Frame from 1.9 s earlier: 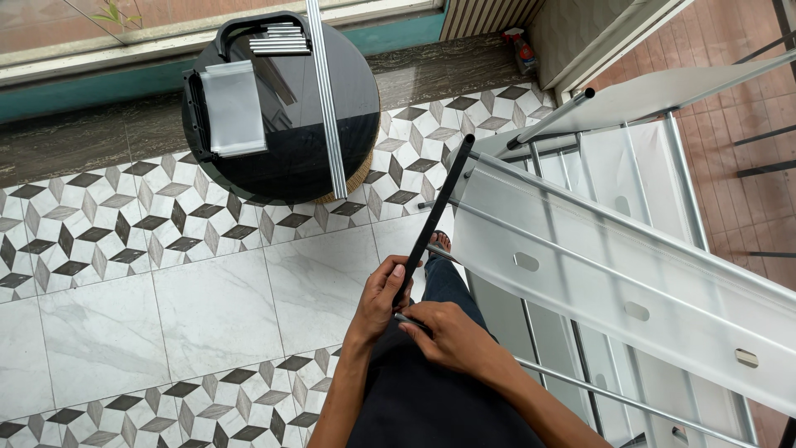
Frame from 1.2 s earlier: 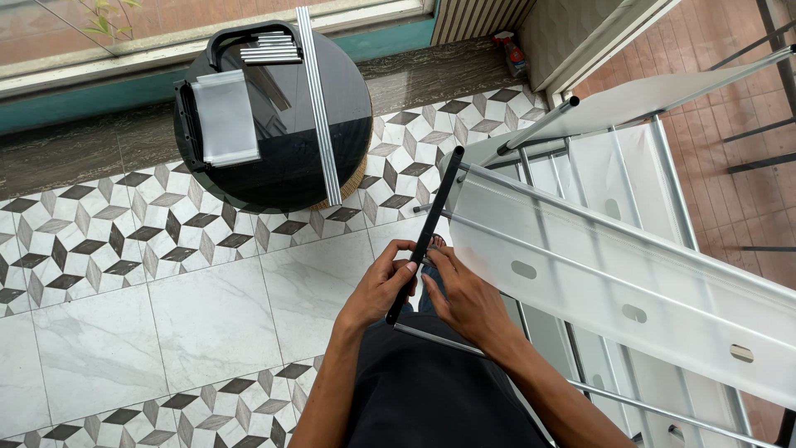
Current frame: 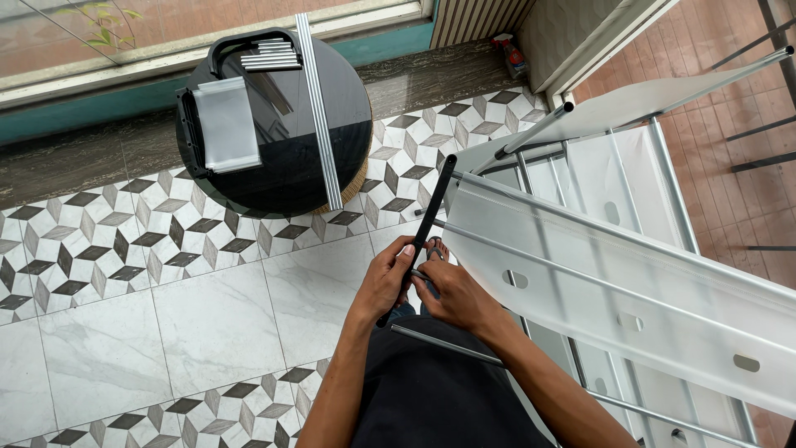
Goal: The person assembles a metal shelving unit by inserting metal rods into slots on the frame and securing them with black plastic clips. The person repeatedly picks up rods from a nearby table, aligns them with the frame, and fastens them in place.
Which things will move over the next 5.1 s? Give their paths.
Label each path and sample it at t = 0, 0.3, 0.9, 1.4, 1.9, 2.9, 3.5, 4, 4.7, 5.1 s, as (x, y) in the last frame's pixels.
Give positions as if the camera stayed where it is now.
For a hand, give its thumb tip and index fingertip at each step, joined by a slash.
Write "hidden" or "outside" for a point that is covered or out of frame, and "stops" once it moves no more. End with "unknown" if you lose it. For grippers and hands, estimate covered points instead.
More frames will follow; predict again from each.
left hand: (412, 244)/(428, 245) (413, 245)/(431, 246) (403, 243)/(424, 247) (410, 241)/(421, 231) (423, 217)/(432, 214) (421, 220)/(430, 210) (424, 222)/(430, 210) (420, 224)/(430, 214) (444, 184)/(458, 171) (447, 186)/(456, 170)
right hand: (415, 283)/(424, 282) (413, 285)/(419, 287) (410, 295)/(411, 267) (448, 255)/(443, 246) (432, 232)/(437, 221) (428, 233)/(448, 234) (432, 237)/(451, 240) (451, 208)/(455, 198) (452, 198)/(460, 199) (453, 198)/(464, 206)

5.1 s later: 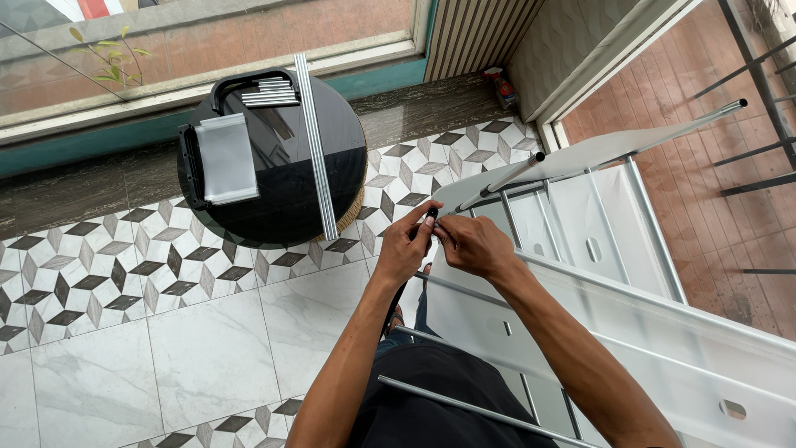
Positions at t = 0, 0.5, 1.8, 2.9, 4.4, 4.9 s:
black plastic side bracket: (400, 284) (402, 284) (401, 284) (399, 278) (401, 266) (411, 251)
right hand: (439, 230)/(451, 237) (438, 230)/(447, 234) (438, 233)/(448, 239) (436, 229)/(441, 231) (430, 226)/(433, 231) (432, 229)/(434, 233)

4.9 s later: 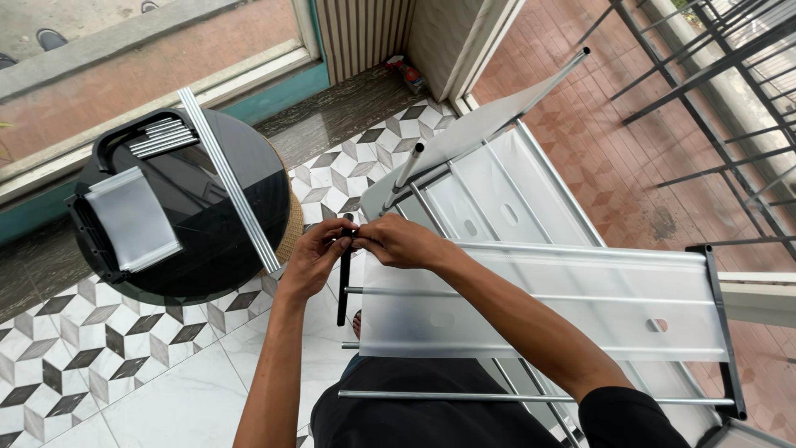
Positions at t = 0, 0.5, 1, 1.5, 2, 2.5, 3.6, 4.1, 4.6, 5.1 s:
black plastic side bracket: (345, 271) (346, 299) (344, 303) (345, 300) (345, 298) (342, 292) (303, 299) (294, 355) (273, 401) outside
white fabric shelf with metal rods: (537, 314) (547, 307) (547, 308) (548, 310) (550, 312) (550, 311) (550, 311) (555, 300) (551, 299) (509, 277)
left hand: (350, 241)/(355, 227) (354, 229)/(358, 222) (352, 232)/(354, 221) (352, 231)/(354, 223) (356, 230)/(349, 221) (352, 229)/(338, 223) (304, 231)/(292, 235) (292, 289)/(287, 284) (240, 340)/(250, 325) outside
right hand: (357, 245)/(362, 247) (360, 248)/(371, 246) (359, 249)/(370, 247) (360, 247)/(372, 248) (361, 246)/(371, 246) (361, 246)/(373, 247) (366, 249)/(372, 247) (376, 225)/(376, 214) (382, 252)/(367, 240) outside

